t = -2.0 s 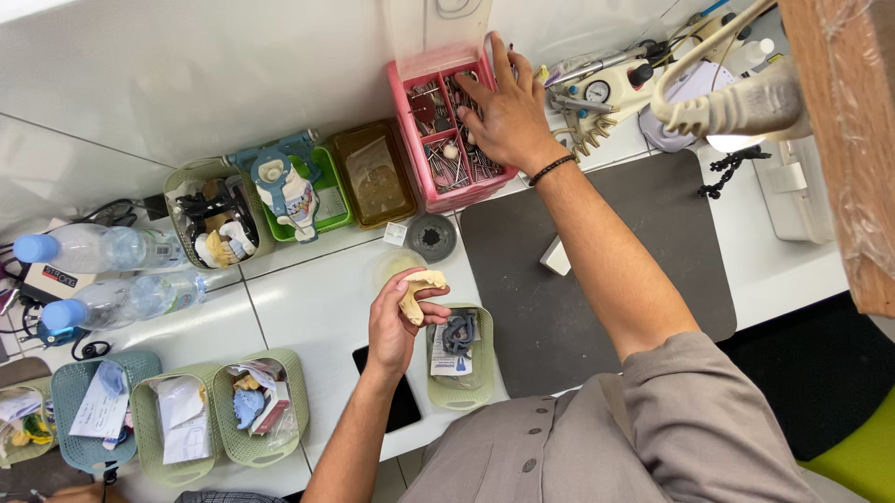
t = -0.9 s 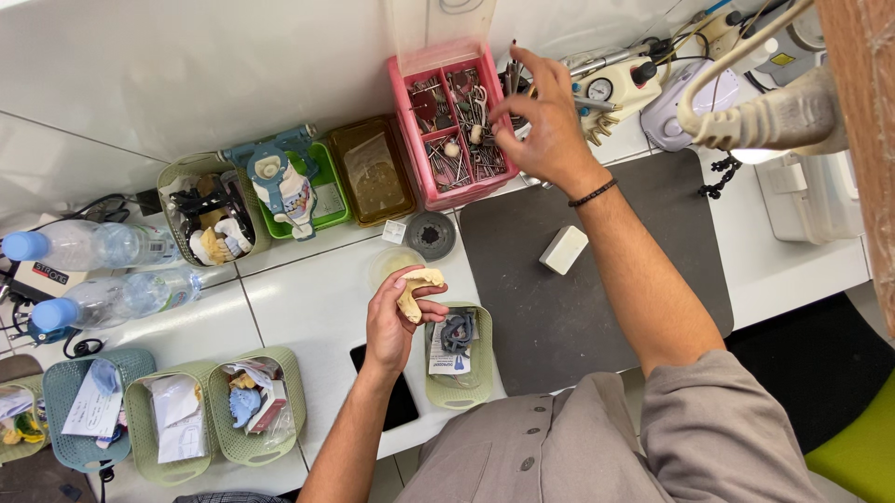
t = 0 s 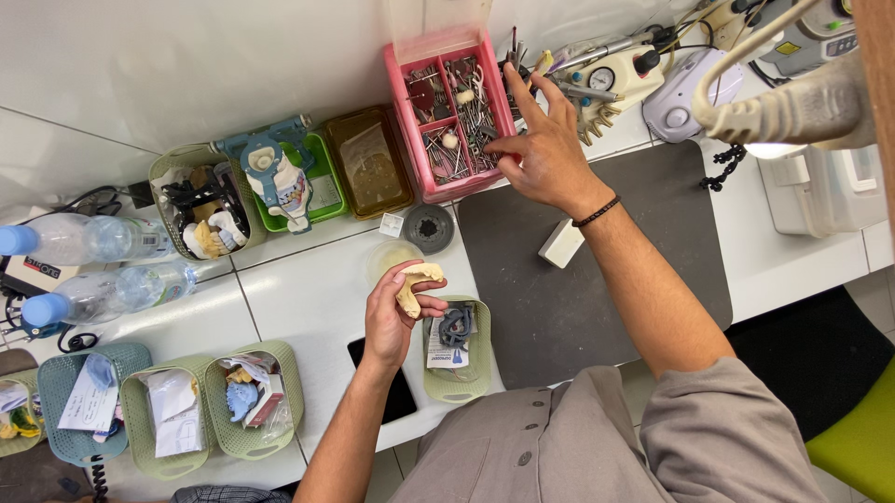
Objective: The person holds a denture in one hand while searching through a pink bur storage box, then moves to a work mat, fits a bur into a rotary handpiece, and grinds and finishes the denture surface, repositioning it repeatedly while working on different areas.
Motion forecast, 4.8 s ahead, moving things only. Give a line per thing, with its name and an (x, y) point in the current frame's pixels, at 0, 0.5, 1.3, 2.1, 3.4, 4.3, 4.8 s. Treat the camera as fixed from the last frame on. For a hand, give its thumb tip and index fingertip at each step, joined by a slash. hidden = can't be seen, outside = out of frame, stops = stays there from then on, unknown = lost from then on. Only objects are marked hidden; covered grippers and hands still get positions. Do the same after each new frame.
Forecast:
right hand: (508, 158)/(490, 152) (500, 163)/(484, 158) (498, 171)/(491, 165) (523, 163)/(512, 155) (479, 160)/(457, 130) (446, 172)/(427, 146) (446, 165)/(429, 138)

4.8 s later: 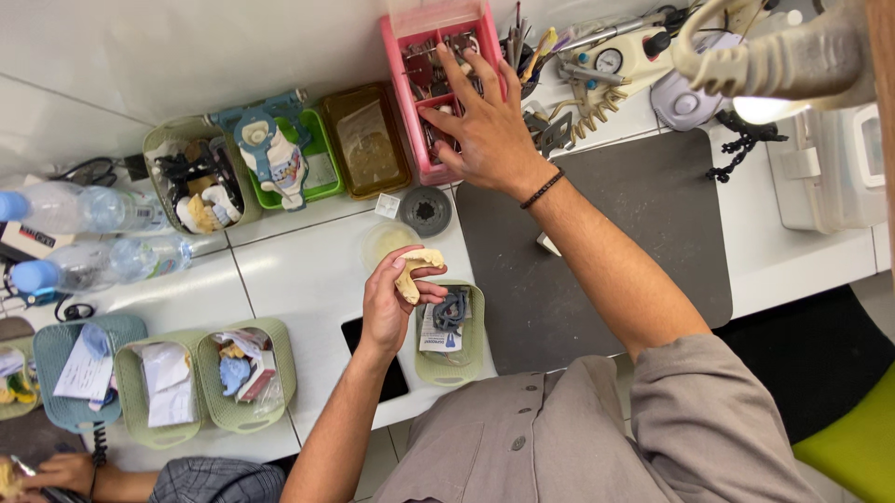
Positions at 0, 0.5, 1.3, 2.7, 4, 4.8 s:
yellowish denture on dental cast: (413, 267) (435, 301) (438, 343) (476, 309) (451, 290) (425, 319)
teal-tipped dental bur: hidden hidden hidden hidden (615, 174) (560, 221)
left hand: (397, 258)/(423, 247) (418, 299)/(438, 278) (421, 345)/(436, 316) (460, 306)/(478, 284) (435, 286)/(457, 268) (406, 316)/(429, 292)
right hand: (443, 145)/(426, 116) (460, 150)/(448, 142) (436, 108)/(428, 91) (664, 208)/(657, 193) (619, 177)/(615, 161) (598, 253)/(564, 200)

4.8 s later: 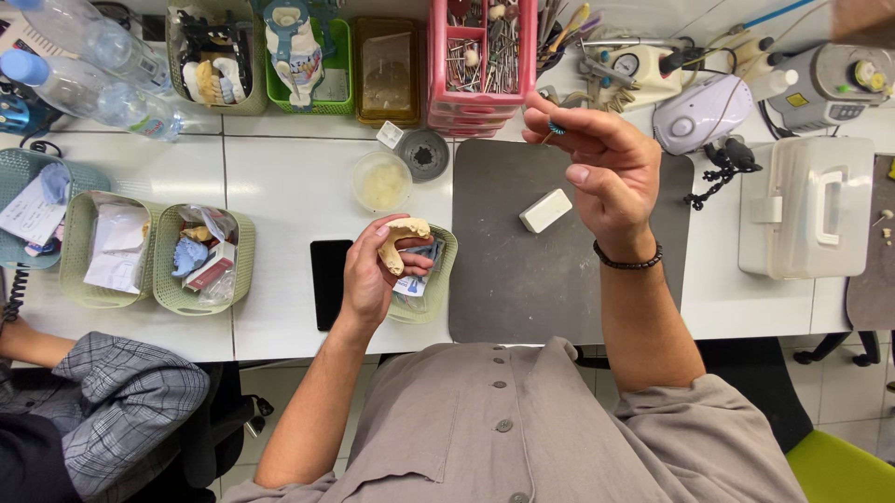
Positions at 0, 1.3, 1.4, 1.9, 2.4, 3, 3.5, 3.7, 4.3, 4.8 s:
yellowish denture on dental cast: (399, 238) (707, 293) (705, 289) (674, 296) (677, 299) (676, 295) (545, 262) (441, 251) (405, 204) (430, 174)
teal-tipped dental bur: (552, 130) outside outside (873, 223) (872, 223) hidden hidden hidden (576, 138) hidden
left hand: (381, 226)/(409, 215) (716, 281)/(708, 278) (713, 279)/(704, 275) (682, 289)/(668, 278) (685, 292)/(671, 283) (681, 285)/(673, 276) (537, 255)/(549, 239) (429, 242)/(450, 226) (392, 189)/(419, 183) (419, 158)/(446, 158)
right hand: (578, 170)/(561, 107) outside outside (880, 219)/(886, 219) (880, 220)/(887, 221) outside (768, 268)/(771, 266) (722, 273)/(726, 271) (594, 132)/(597, 128) (522, 79)/(523, 67)

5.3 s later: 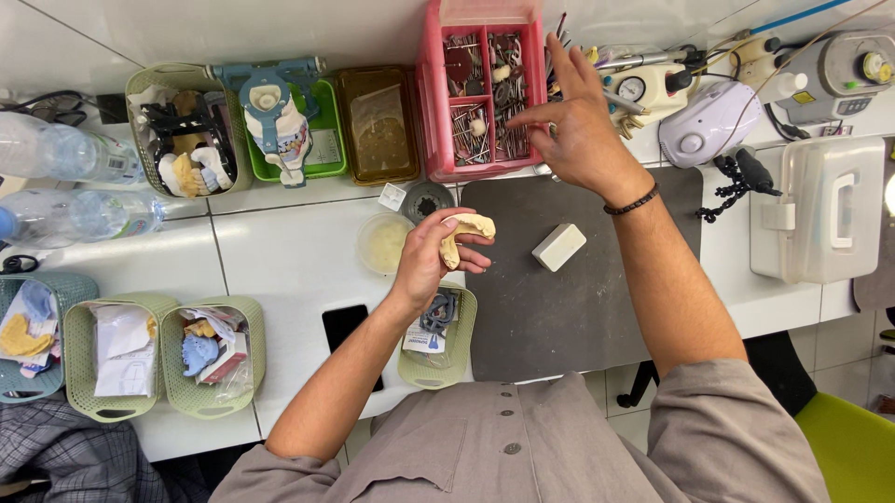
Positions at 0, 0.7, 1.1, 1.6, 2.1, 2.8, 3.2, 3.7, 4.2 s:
yellowish denture on dental cast: (460, 232) (449, 235) (447, 236) (443, 243) (450, 259) (458, 277) (455, 277) (443, 271) (435, 266)
left hand: (449, 219)/(473, 212) (438, 222)/(462, 214) (435, 223)/(461, 216) (432, 231)/(457, 223) (437, 247)/(464, 236) (446, 266)/(473, 256) (442, 266)/(468, 255) (430, 260)/(456, 250) (421, 256)/(447, 247)
right hand: (533, 136)/(514, 126) (525, 146)/(515, 129) (527, 128)/(525, 124) (535, 134)/(519, 127) (523, 136)/(503, 131) (518, 114)/(507, 54) (516, 117)/(496, 91) (517, 114)/(504, 100) (520, 109)/(502, 72)

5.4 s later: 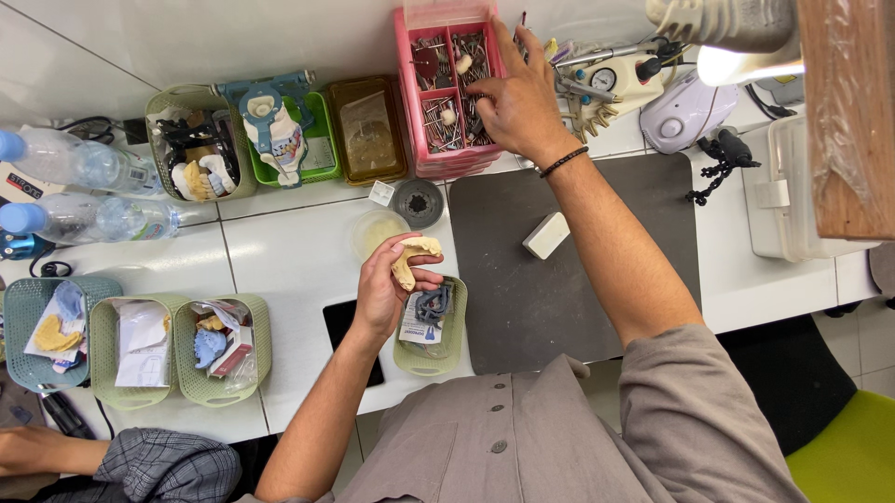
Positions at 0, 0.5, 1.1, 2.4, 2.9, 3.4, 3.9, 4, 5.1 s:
right hand: (487, 102)/(473, 94) (488, 107)/(471, 101) (492, 100)/(483, 97) (505, 134)/(493, 135) (500, 112)/(485, 107) (505, 116)/(485, 110) (507, 118)/(490, 115) (510, 111)/(497, 113) (501, 127)/(490, 129)

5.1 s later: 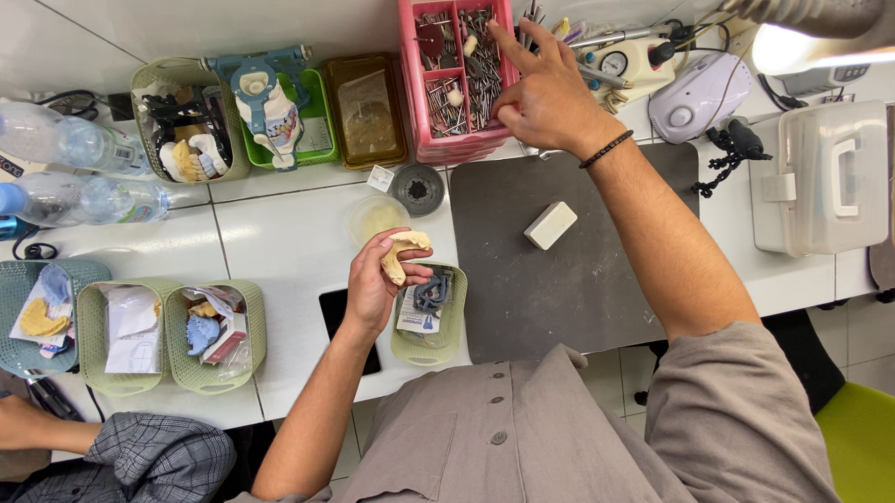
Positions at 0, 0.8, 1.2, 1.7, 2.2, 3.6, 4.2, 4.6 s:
yellowish denture on dental cast: (399, 249) (397, 250) (395, 248) (395, 248) (392, 250) (390, 253) (387, 260) (402, 270)
left hand: (384, 240)/(409, 229) (382, 241)/(408, 230) (380, 239)/(406, 229) (381, 239)/(405, 228) (377, 240)/(401, 230) (374, 245)/(400, 233) (371, 252)/(397, 239) (386, 263)/(411, 249)
right hand: (507, 112)/(496, 113) (514, 109)/(507, 103) (508, 117)/(500, 110) (508, 121)/(496, 114) (508, 115)/(497, 107) (499, 112)/(500, 107) (525, 101)/(530, 85) (518, 105)/(514, 98)

